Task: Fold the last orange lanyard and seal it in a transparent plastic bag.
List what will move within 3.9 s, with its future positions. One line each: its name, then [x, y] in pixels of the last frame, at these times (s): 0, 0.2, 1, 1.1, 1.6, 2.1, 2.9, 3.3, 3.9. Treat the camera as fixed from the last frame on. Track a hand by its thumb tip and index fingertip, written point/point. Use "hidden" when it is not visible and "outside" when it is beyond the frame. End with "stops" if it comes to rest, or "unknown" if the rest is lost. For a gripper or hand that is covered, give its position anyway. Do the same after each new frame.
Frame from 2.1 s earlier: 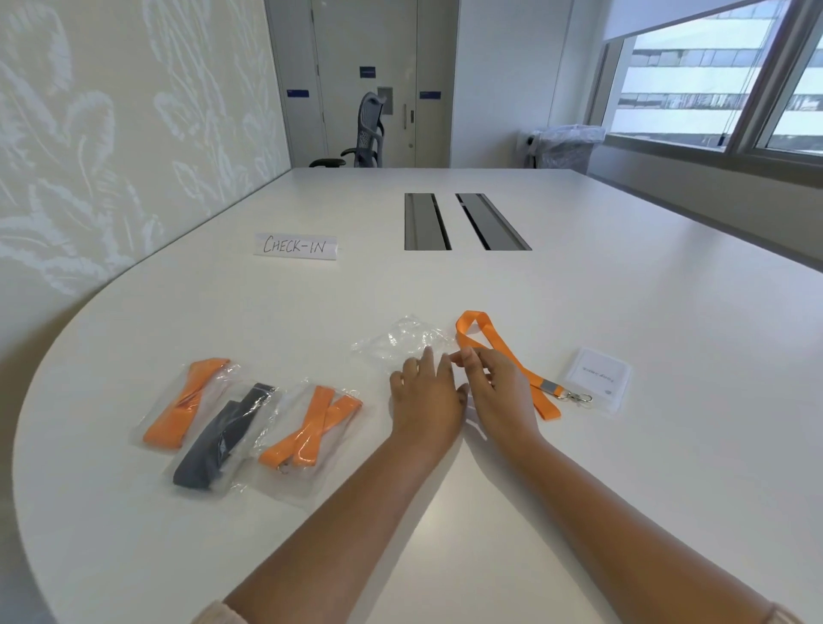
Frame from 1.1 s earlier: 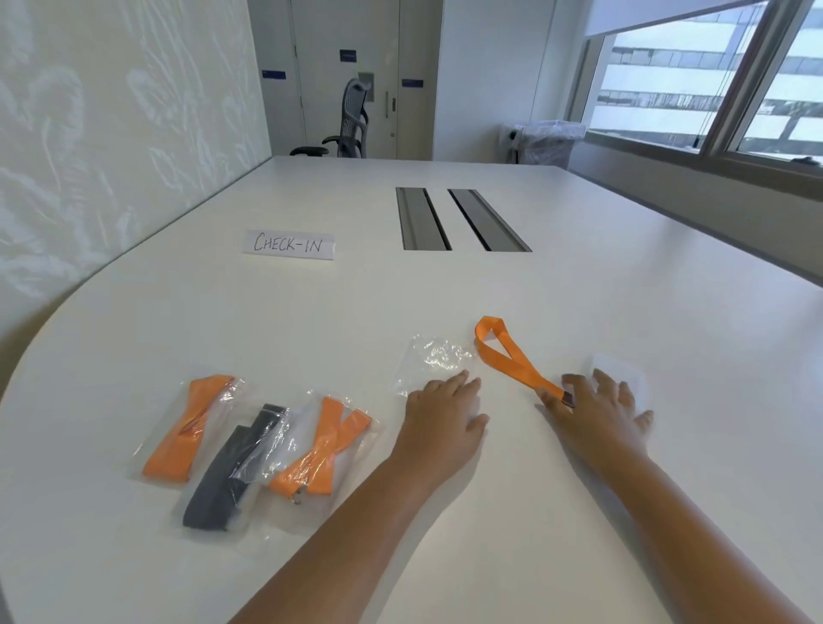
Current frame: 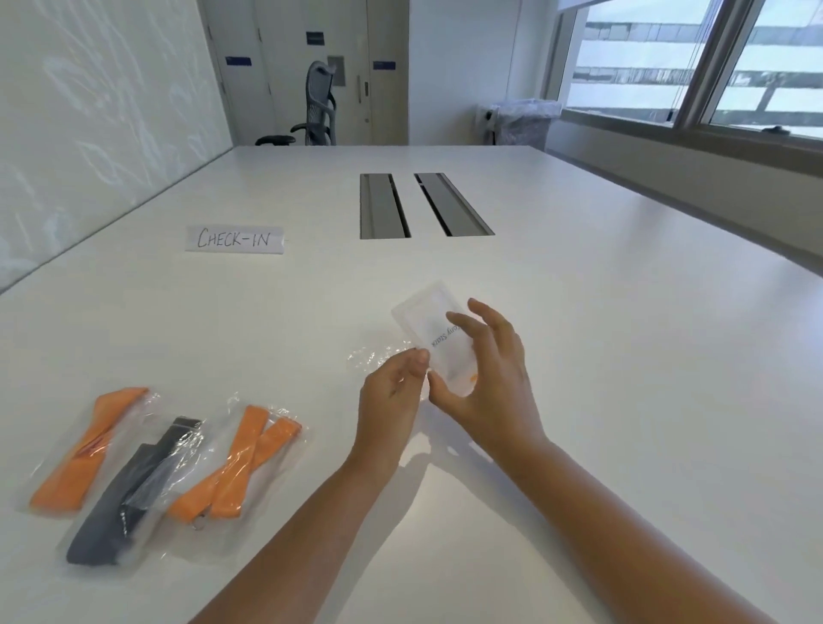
orange lanyard with clear badge holder: [440, 337] [404, 338] [451, 378] [458, 382] [456, 379] [382, 369] [453, 373] [413, 367] [430, 340]
left hand: [424, 351]/[441, 366] [390, 344]/[409, 363] [425, 357]/[441, 361] [433, 366]/[448, 372] [418, 365]/[422, 379] [357, 327]/[365, 344] [437, 349]/[451, 361] [393, 334]/[408, 346] [412, 324]/[419, 336]
right hand: [426, 377]/[447, 319] [414, 381]/[428, 351] [458, 375]/[441, 376] [470, 371]/[459, 373] [490, 317]/[473, 317] [425, 460]/[407, 459] [461, 341]/[435, 348] [452, 388]/[448, 422] [409, 397]/[400, 406]

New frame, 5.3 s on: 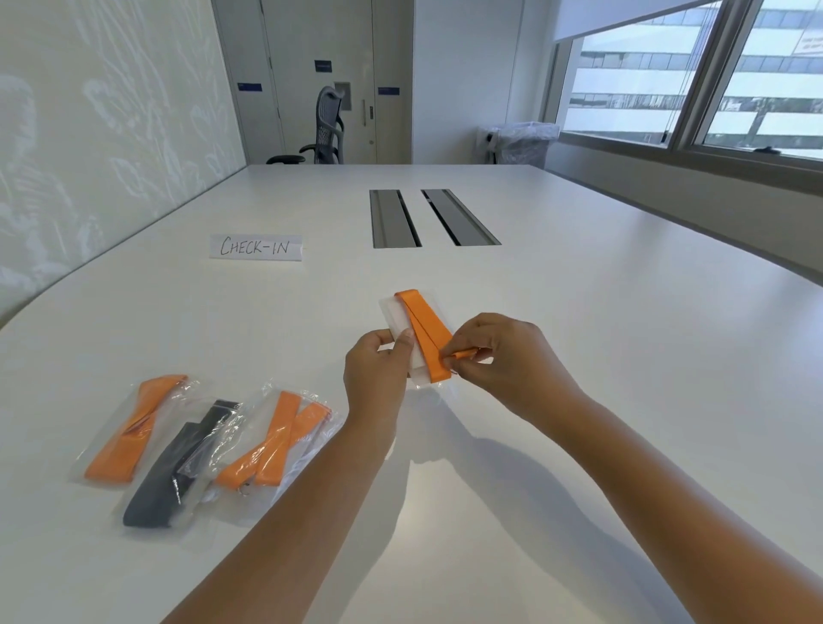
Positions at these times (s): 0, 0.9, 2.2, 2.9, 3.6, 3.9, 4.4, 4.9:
orange lanyard with clear badge holder: [423, 336] [450, 337] [451, 320] [452, 337] [451, 346] [438, 335] [445, 332] [469, 349]
left hand: [403, 324]/[402, 333] [429, 332]/[415, 317] [437, 341]/[421, 342] [423, 354]/[433, 369] [439, 357]/[441, 358] [419, 347]/[430, 337] [441, 363]/[448, 340] [466, 374]/[460, 359]
right hand: [443, 360]/[438, 352] [454, 361]/[470, 354] [448, 348]/[465, 361] [448, 362]/[472, 375] [456, 364]/[468, 353] [442, 369]/[456, 356] [470, 344]/[474, 352] [488, 315]/[486, 322]

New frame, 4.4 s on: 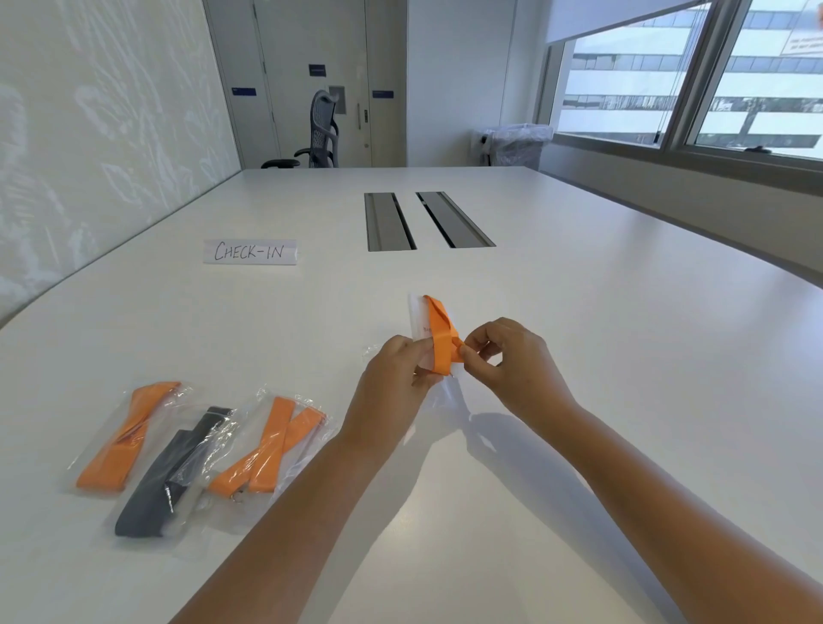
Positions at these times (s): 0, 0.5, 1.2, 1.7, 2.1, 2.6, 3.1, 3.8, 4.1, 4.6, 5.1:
orange lanyard with clear badge holder: [438, 335] [463, 351] [508, 406] [500, 403] [479, 361] [422, 322] [400, 321] [386, 319] [379, 327] [435, 383] [460, 388]
left hand: [435, 365]/[442, 343] [460, 376]/[454, 361] [489, 387]/[493, 389] [474, 372]/[482, 377] [436, 340]/[451, 344] [369, 315]/[383, 314] [350, 315]/[360, 313] [328, 319]/[337, 322] [322, 317]/[334, 317] [429, 334]/[455, 353] [447, 347]/[456, 356]
right hand: [464, 346]/[468, 354] [481, 316]/[479, 324] [501, 311]/[508, 317] [563, 386]/[604, 396] [574, 423]/[584, 425] [564, 359]/[544, 364] [533, 338]/[519, 340] [526, 311]/[539, 336] [513, 361]/[523, 369] [477, 352]/[479, 349] [467, 342]/[447, 336]

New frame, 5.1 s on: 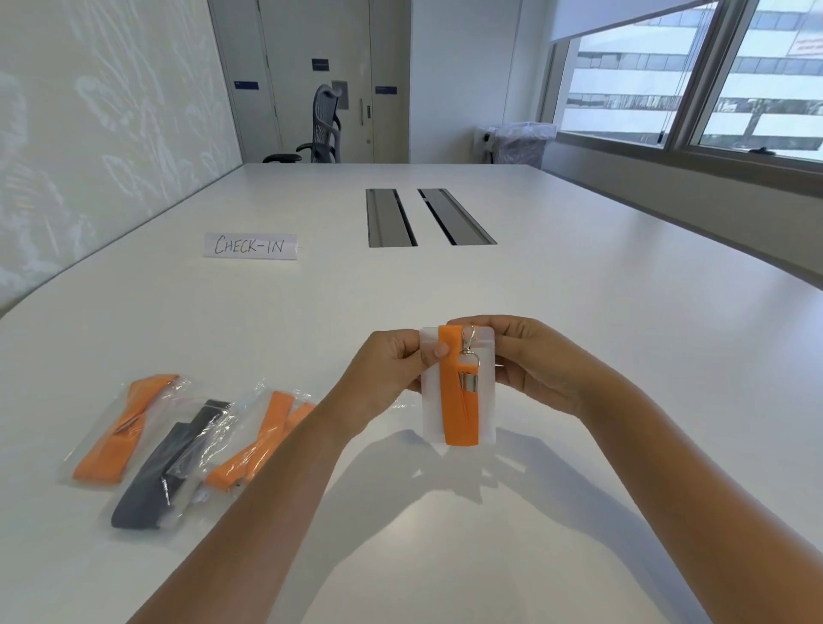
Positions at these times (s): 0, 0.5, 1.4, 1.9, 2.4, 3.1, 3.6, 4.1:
orange lanyard with clear badge holder: [459, 385] [477, 361] [477, 349] [463, 373] [435, 360] [443, 372] [451, 395] [448, 397]
left hand: [446, 344]/[456, 352] [462, 361]/[454, 358] [490, 387]/[441, 320] [467, 345]/[456, 351] [434, 324]/[430, 333] [450, 340]/[435, 345] [430, 331]/[429, 336] [415, 331]/[412, 340]
right hand: [467, 339]/[447, 332] [484, 318]/[464, 317] [492, 354]/[483, 343] [473, 333]/[471, 307] [451, 331]/[446, 335] [452, 332]/[444, 340] [442, 342]/[444, 353] [450, 340]/[445, 351]

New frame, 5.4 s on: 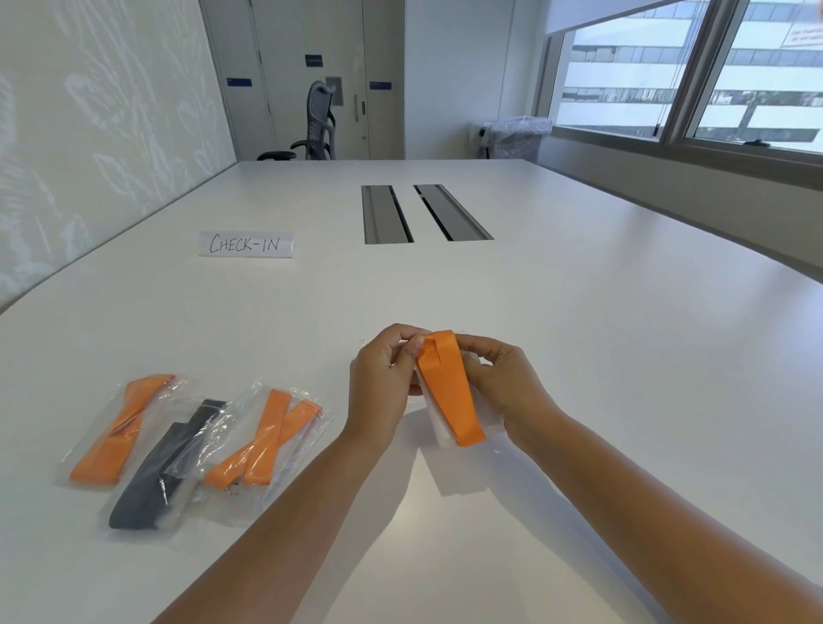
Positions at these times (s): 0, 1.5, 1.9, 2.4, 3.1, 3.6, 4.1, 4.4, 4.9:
orange lanyard with clear badge holder: [449, 387] [452, 404] [456, 417] [462, 417] [464, 419] [466, 403] [469, 393] [464, 393] [460, 404]
left hand: [416, 332]/[433, 335] [428, 347]/[416, 365] [429, 362]/[413, 377] [432, 364]/[421, 378] [429, 367]/[430, 380] [426, 357]/[435, 365] [432, 345]/[447, 360] [422, 353]/[429, 359] [429, 352]/[428, 367]
right hand: [441, 344]/[436, 335] [434, 357]/[437, 348] [425, 373]/[441, 366] [427, 372]/[444, 365] [424, 377]/[434, 367] [432, 362]/[439, 349] [448, 350]/[456, 344] [464, 341]/[465, 345] [459, 348]/[450, 343]

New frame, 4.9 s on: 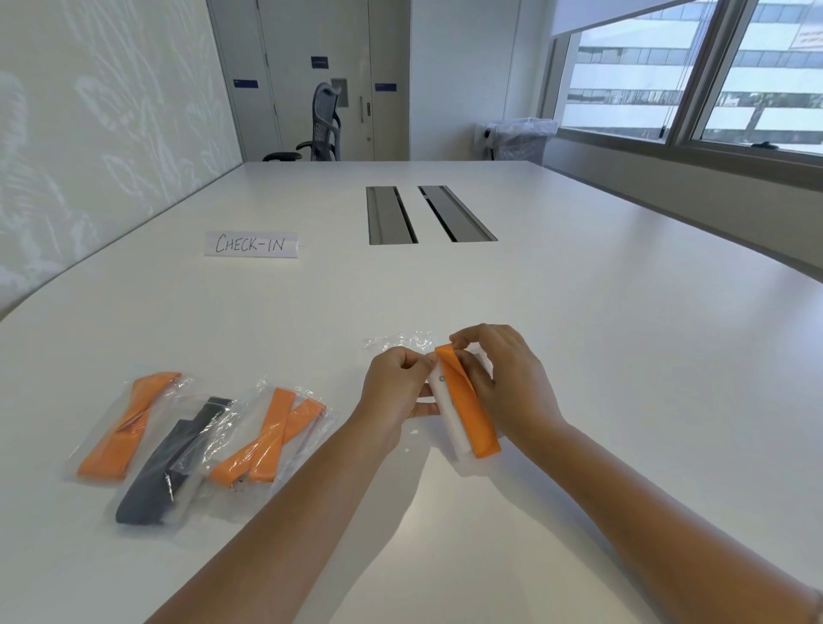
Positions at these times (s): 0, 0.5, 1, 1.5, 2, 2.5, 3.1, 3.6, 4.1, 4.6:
orange lanyard with clear badge holder: [464, 403] [467, 401] [466, 419] [478, 435] stops
transparent plastic bag: [401, 344] [401, 344] [401, 344] [400, 353] [398, 359] [432, 335] [447, 337] [411, 319] [418, 334] [427, 343]
left hand: [432, 352]/[431, 368] [428, 349]/[457, 338] [430, 370]/[443, 362] [422, 380]/[410, 368] [393, 363]/[388, 372] [426, 348]/[421, 317] [451, 356]/[433, 329] [376, 312]/[392, 321] [406, 315]/[361, 283] [482, 398]/[429, 291]
right hand: [463, 349]/[454, 344] [468, 342]/[469, 344] [461, 366]/[468, 354] [483, 335]/[493, 342] [498, 337]/[495, 335] [435, 368]/[444, 327] [452, 338]/[455, 329] [478, 314]/[489, 298] [468, 325]/[474, 336] [438, 345]/[444, 353]

